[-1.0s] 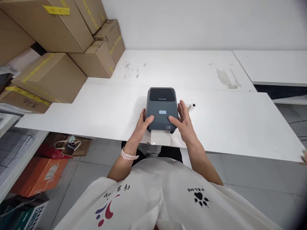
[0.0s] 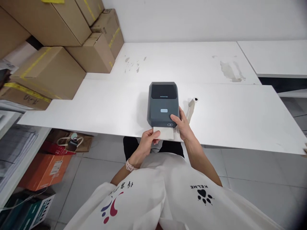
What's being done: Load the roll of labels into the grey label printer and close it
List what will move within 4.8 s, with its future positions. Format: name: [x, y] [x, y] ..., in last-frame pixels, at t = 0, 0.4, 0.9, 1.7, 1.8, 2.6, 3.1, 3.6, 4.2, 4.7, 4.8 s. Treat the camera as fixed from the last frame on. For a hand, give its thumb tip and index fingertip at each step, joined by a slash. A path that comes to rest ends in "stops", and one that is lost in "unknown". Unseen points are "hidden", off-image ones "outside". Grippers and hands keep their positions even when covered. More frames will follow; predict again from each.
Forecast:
grey label printer: [163, 105] [163, 105] [162, 104] [162, 95] stops
large white label roll: [161, 100] [161, 100] [161, 100] [161, 100] [161, 100] [193, 80] [187, 85] stops
small white paper roll: [195, 101] [195, 101] [195, 101] [195, 101] [195, 101] [195, 101] [195, 101] [194, 99] [159, 103] stops
left hand: [160, 132]/[158, 138] [147, 126]/[148, 131] [144, 118]/[145, 109] [151, 106]/[149, 99] [150, 106]/[149, 99] [150, 106]/[149, 99] [150, 106]/[150, 99] [150, 106]/[150, 99] [150, 106]/[149, 99] [154, 105]/[151, 97] [154, 105]/[151, 96]
right hand: [170, 114]/[175, 103] [164, 109]/[178, 90] [178, 111]/[179, 101] [179, 49]/[188, 34] [176, 53]/[189, 32] [188, 91]/[186, 70] [184, 87]/[188, 77] [192, 103]/[189, 99] [160, 103]/[157, 98] [158, 131]/[156, 112] [158, 134]/[155, 112]

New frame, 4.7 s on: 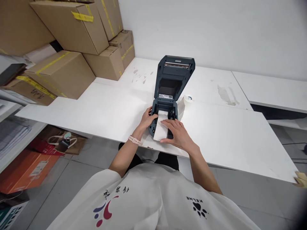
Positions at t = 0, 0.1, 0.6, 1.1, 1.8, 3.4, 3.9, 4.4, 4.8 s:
grey label printer: [166, 107] [166, 107] [166, 106] [166, 107] [166, 107] [166, 116] stops
left hand: [158, 115]/[155, 107] [158, 115]/[155, 107] [157, 116]/[155, 107] [157, 116]/[154, 107] [159, 115]/[154, 107] [158, 123]/[154, 116] [151, 137]/[151, 137] [159, 140]/[155, 150] [149, 124]/[149, 117]
right hand: [159, 141]/[159, 123] [158, 144]/[158, 122] [167, 133]/[159, 131] [163, 138]/[157, 128] [165, 139]/[159, 129] [172, 124]/[180, 113] [172, 124]/[178, 113] [168, 121]/[181, 107] [176, 122]/[181, 111]

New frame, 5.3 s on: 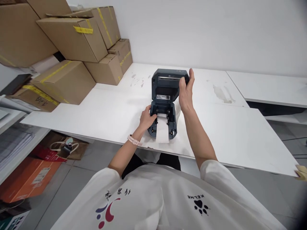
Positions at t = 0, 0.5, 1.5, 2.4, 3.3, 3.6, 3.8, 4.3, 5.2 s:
grey label printer: [164, 109] [163, 107] [163, 106] [162, 106] [162, 106] [162, 106] [163, 106] [163, 108] [164, 116]
large white label roll: [184, 101] [184, 101] [184, 101] [168, 105] [162, 113] stops
small white paper roll: [162, 116] [162, 116] [191, 113] [188, 114] stops
left hand: [155, 114]/[152, 105] [154, 116]/[150, 106] [151, 116]/[151, 106] [151, 117]/[151, 106] [151, 116]/[152, 106] [151, 116]/[152, 106] [151, 115]/[152, 106] [160, 133]/[147, 120] [155, 125]/[150, 118]
right hand: [182, 81]/[190, 66] [165, 95]/[160, 94] [189, 115]/[190, 111] [168, 113]/[164, 100] [159, 131]/[154, 128] [154, 135]/[152, 126] [153, 138]/[151, 127] [194, 61]/[185, 59] unknown

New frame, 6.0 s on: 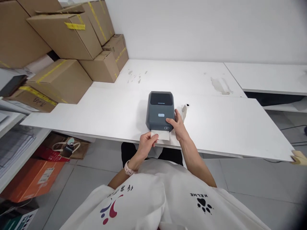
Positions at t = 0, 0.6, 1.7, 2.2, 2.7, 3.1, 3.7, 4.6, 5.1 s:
grey label printer: [160, 111] [161, 112] [162, 100] stops
large white label roll: [160, 107] [160, 107] [160, 107] [160, 106] [187, 87] [182, 95] [179, 95] stops
small white paper roll: [187, 106] [187, 106] [187, 106] [187, 106] [189, 107] [191, 108] [194, 109] [217, 105] [163, 106]
left hand: [160, 135]/[157, 141] [147, 121]/[147, 115] [151, 111]/[149, 103] stops
right hand: [166, 117]/[175, 108] [163, 115]/[174, 98] [173, 74]/[179, 62] [156, 113]/[154, 101] [184, 94]/[184, 79] [179, 95]/[182, 88] [195, 104]/[196, 108] [221, 102]/[218, 102] [160, 109]/[160, 109]

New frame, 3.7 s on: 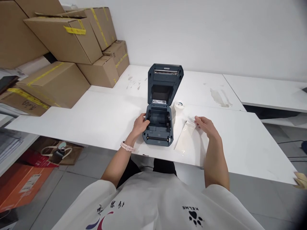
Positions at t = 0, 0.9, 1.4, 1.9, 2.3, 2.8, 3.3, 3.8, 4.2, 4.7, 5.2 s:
grey label printer: [160, 111] [160, 111] [159, 110] [159, 110] [159, 110] [160, 111] [160, 112] [158, 116] [158, 122] stops
small white paper roll: [193, 122] [218, 126] [161, 118] [159, 123] stops
left hand: [148, 122]/[149, 115] [149, 122]/[149, 115] [148, 122]/[148, 115] [148, 122]/[149, 115] [150, 122]/[148, 115] [152, 121]/[149, 115] [154, 123]/[148, 116] [141, 129]/[142, 124] [151, 128]/[148, 121] [147, 146]/[149, 152] [158, 147]/[155, 157]
right hand: [195, 117]/[195, 120] [223, 123]/[219, 121] [158, 120]/[158, 120] [160, 124]/[154, 122] [157, 126]/[155, 122] [154, 140]/[152, 134] [176, 116]/[176, 107] [194, 91]/[173, 88] [165, 129]/[159, 125] [166, 129]/[160, 126] [161, 134]/[159, 130]

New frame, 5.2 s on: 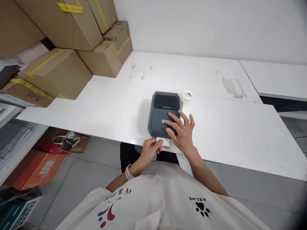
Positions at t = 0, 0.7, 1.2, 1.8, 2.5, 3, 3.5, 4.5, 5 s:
grey label printer: [165, 114] [165, 108] [165, 104] [165, 103] [165, 103] [165, 103] [164, 103] [164, 106] [164, 108]
large white label roll: [187, 97] [187, 97] [187, 97] [187, 97] [188, 98] [169, 101] [163, 111] stops
small white paper roll: [162, 114] [162, 114] [162, 114] [193, 115] [190, 117] stops
left hand: [163, 140]/[160, 150] [153, 116]/[150, 111] [152, 114]/[153, 106] stops
right hand: [167, 127]/[164, 123] [194, 82]/[206, 55] [165, 104]/[162, 105] [191, 120]/[186, 110] [183, 105]/[186, 92] [167, 110]/[165, 96] [159, 118]/[156, 109] [173, 118]/[169, 108] [195, 76]/[176, 70]

